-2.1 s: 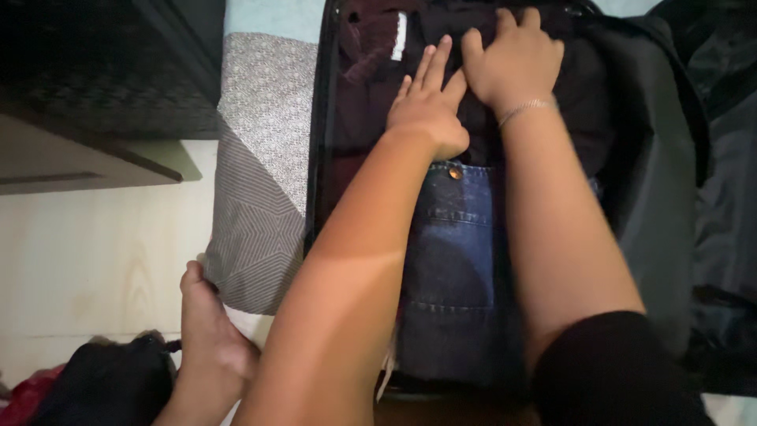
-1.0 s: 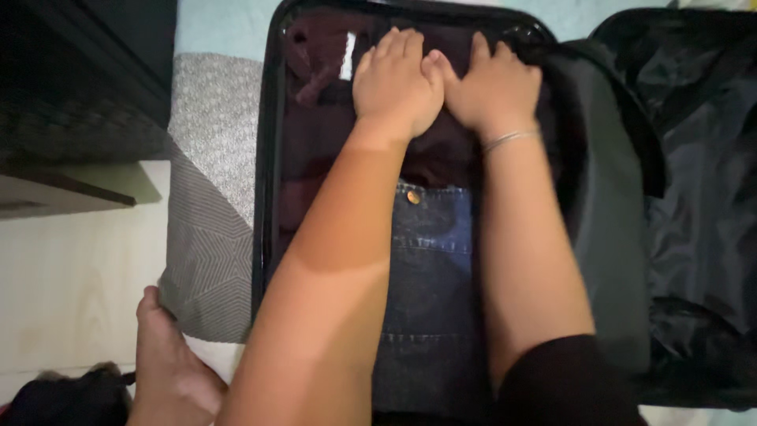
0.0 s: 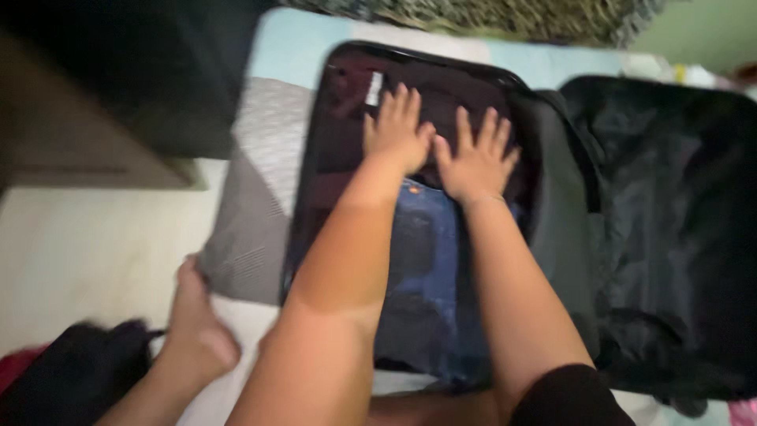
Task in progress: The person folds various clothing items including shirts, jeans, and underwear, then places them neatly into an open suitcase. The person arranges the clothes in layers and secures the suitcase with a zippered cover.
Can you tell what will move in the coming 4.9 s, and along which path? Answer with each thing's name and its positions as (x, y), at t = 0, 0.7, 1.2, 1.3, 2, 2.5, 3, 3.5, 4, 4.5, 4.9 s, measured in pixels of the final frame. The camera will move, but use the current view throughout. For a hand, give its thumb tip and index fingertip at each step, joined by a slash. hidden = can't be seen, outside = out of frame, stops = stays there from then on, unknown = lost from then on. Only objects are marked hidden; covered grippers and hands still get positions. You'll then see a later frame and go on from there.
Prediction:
black bra: (85, 373) (80, 398) (164, 330) (171, 337) (244, 314) (224, 347) (240, 354) (189, 341) (151, 335) (228, 303) (401, 189)
red bra: (17, 367) (17, 367) (17, 367) (17, 367) (17, 367) (17, 367) (17, 367) (17, 367) outside (68, 358) (258, 206)
left hand: (428, 129)/(413, 90) (173, 363)/(124, 318) (117, 400)/(114, 364) (112, 413)/(115, 375) (112, 358)/(193, 297) (127, 388)/(173, 325) (168, 364)/(120, 328) outside outside/(10, 422) (117, 408)/(108, 337) (272, 251)/(262, 198)
right hand: (437, 142)/(464, 109) (323, 294)/(320, 254) (122, 425)/(75, 352) (154, 416)/(104, 345) (252, 354)/(263, 319) (225, 385)/(239, 328) (236, 394)/(226, 353) (162, 389)/(160, 347) (135, 377)/(127, 354) (219, 348)/(222, 312) (405, 258)/(396, 194)

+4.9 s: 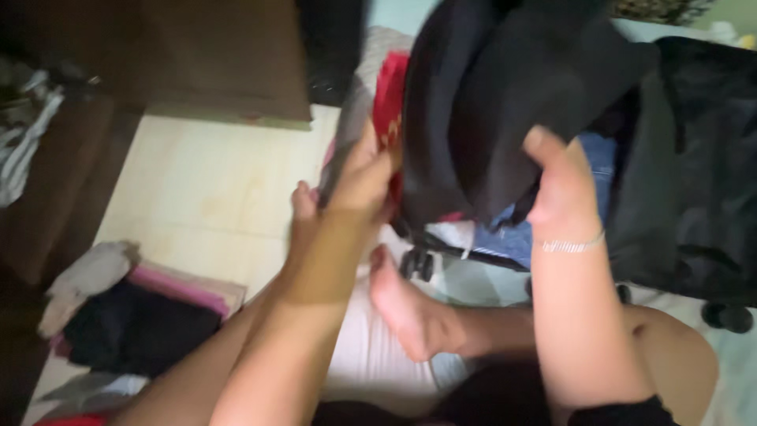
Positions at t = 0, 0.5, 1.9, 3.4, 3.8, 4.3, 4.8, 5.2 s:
black bra: (509, 112) (504, 142) (523, 142) (488, 112) (505, 105) (479, 94) (444, 113) (400, 146)
red bra: (390, 112) (440, 100) (467, 133) (424, 142) (423, 151) (417, 139) (423, 140) hidden
left hand: (404, 145)/(396, 104) (428, 160)/(403, 137) (468, 151)/(457, 135) (471, 244)/(448, 164) (474, 231)/(440, 163) (470, 226)/(446, 160) (458, 236)/(448, 183) (430, 229)/(421, 185)
right hand: (530, 145)/(518, 103) (496, 177)/(501, 142) (496, 194)/(543, 166) (488, 202)/(494, 156) (474, 197)/(492, 150) (456, 191)/(472, 146) (448, 168)/(459, 134) (447, 167)/(456, 134)

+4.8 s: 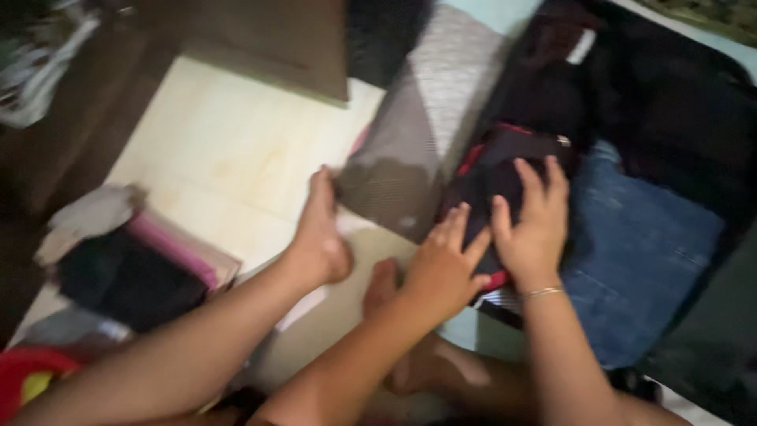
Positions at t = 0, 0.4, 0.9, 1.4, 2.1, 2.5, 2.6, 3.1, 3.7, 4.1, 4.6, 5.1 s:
black bra: (503, 189) (479, 163) hidden hidden hidden hidden hidden (545, 256) stops
red bra: (473, 157) hidden hidden hidden hidden hidden hidden (524, 161) stops
beige and white rolled socks: (85, 220) (85, 220) (85, 220) (92, 234) (158, 230) (232, 199) (232, 238) (230, 243) (565, 90) (565, 106) (568, 111) (599, 117)
stack of folded black, pink and beige underwear: (140, 272) (140, 272) (140, 272) (158, 294) (192, 297) (185, 286) (185, 285) (176, 268) (281, 265) (353, 285) (340, 281) (325, 263)
left hand: (491, 281)/(493, 218) (461, 258)/(461, 206) (308, 265)/(283, 209) (84, 315)/(61, 289) (116, 272)/(94, 254) (138, 292)/(137, 286) (162, 301)/(154, 288) (161, 265)/(163, 237) (232, 253)/(257, 245) (329, 268)/(327, 244) (324, 264)/(285, 223) (602, 169)/(608, 90)
right hand: (497, 200)/(521, 162) (498, 189)/(517, 153) (335, 181)/(332, 153) (0, 272)/outside (117, 256)/(106, 230) (188, 235)/(188, 211) (202, 264)/(195, 240) (216, 269)/(210, 228) (567, 103)/(580, 65) (573, 157)/(584, 92) (609, 142)/(603, 88) (618, 164)/(625, 122)

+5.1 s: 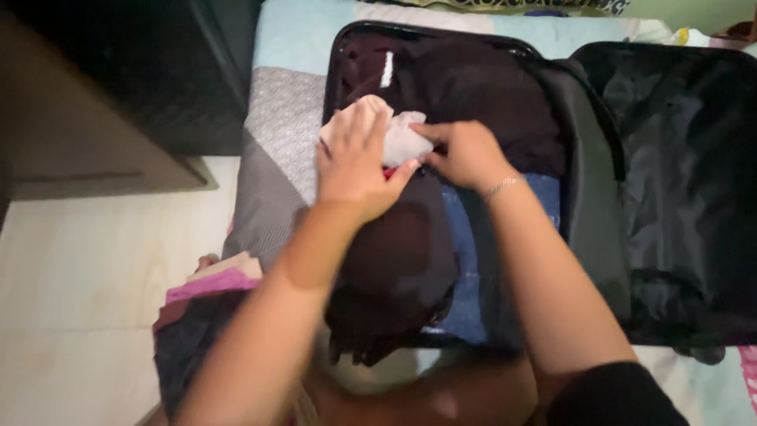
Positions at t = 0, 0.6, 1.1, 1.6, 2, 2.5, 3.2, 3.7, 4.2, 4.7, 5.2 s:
beige and white rolled socks: (384, 134) (389, 137) (345, 143) stops
black zippered suitcase divider cover: (597, 195) (597, 195) (597, 195) (578, 214) (621, 235) (469, 224) (462, 212) (457, 228) (450, 216) (447, 215) (454, 221)
left hand: (403, 173)/(376, 113) (402, 174)/(385, 131) (436, 266)/(416, 198) (435, 296)/(419, 224) (397, 358)/(405, 279) (390, 333)/(388, 281) (383, 327)/(379, 267) (375, 260)/(365, 265) (346, 271)/(335, 278) (347, 299)/(338, 292) (345, 305)/(333, 303)
right hand: (425, 162)/(415, 129) (414, 265)/(414, 198) (411, 285)/(420, 212) (622, 293)/(639, 280) (700, 288)/(696, 266) (380, 342)/(387, 333) (372, 322)/(377, 314) (415, 352)/(403, 323) (476, 334)/(472, 322) (443, 338)/(442, 327) (413, 209)/(412, 172)

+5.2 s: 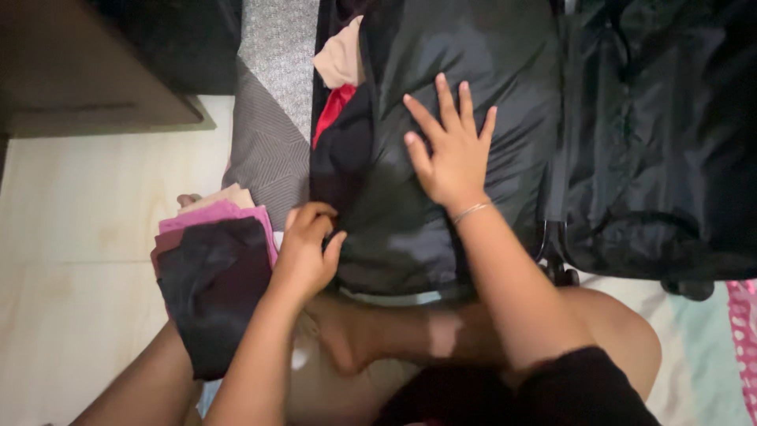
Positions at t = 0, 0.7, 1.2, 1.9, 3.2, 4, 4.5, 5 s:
black zippered suitcase divider cover: (450, 148) (444, 131) (437, 135) (444, 135) (439, 142) (462, 137) (465, 128) (462, 116)
left hand: (340, 233)/(328, 231) (376, 105)/(366, 70) (357, 115)/(368, 74) (350, 115)/(359, 81) (487, 22)/outside outside outside outside
right hand: (407, 135)/(407, 94) (464, 108)/(465, 77) outside outside outside outside outside outside

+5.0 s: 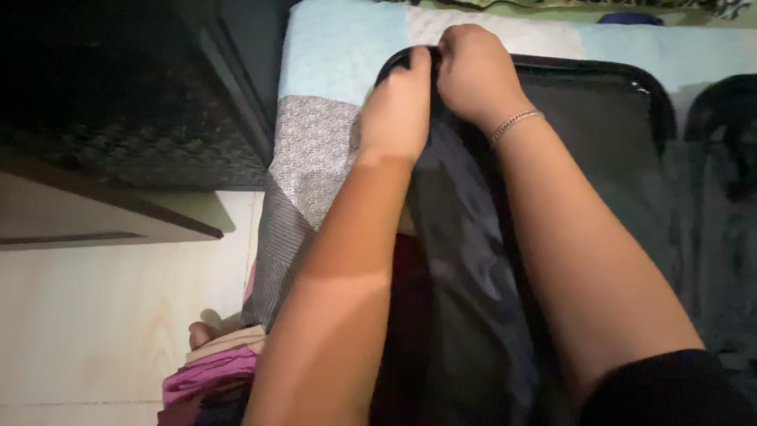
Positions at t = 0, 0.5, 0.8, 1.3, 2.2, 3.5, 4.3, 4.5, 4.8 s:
black zippered suitcase divider cover: (526, 243) (535, 236) (532, 236) (535, 240) (536, 237) (523, 253) (519, 274) (521, 277) (522, 269)
left hand: (417, 84)/(417, 61) (395, 102)/(385, 86) (389, 108)/(374, 94) (430, 221)/(401, 164) (412, 161)/(386, 121) (445, 277)/(393, 218) (395, 301)/(386, 305) (397, 306)/(387, 300) (402, 317)/(393, 306)
right hand: (447, 51)/(447, 50) (403, 65)/(400, 62) (401, 78)/(391, 75) (395, 64)/(398, 64) (393, 69)/(392, 68) (386, 170)/(384, 171) (390, 224)/(386, 224) (390, 232)/(386, 233) (387, 232)/(385, 233)

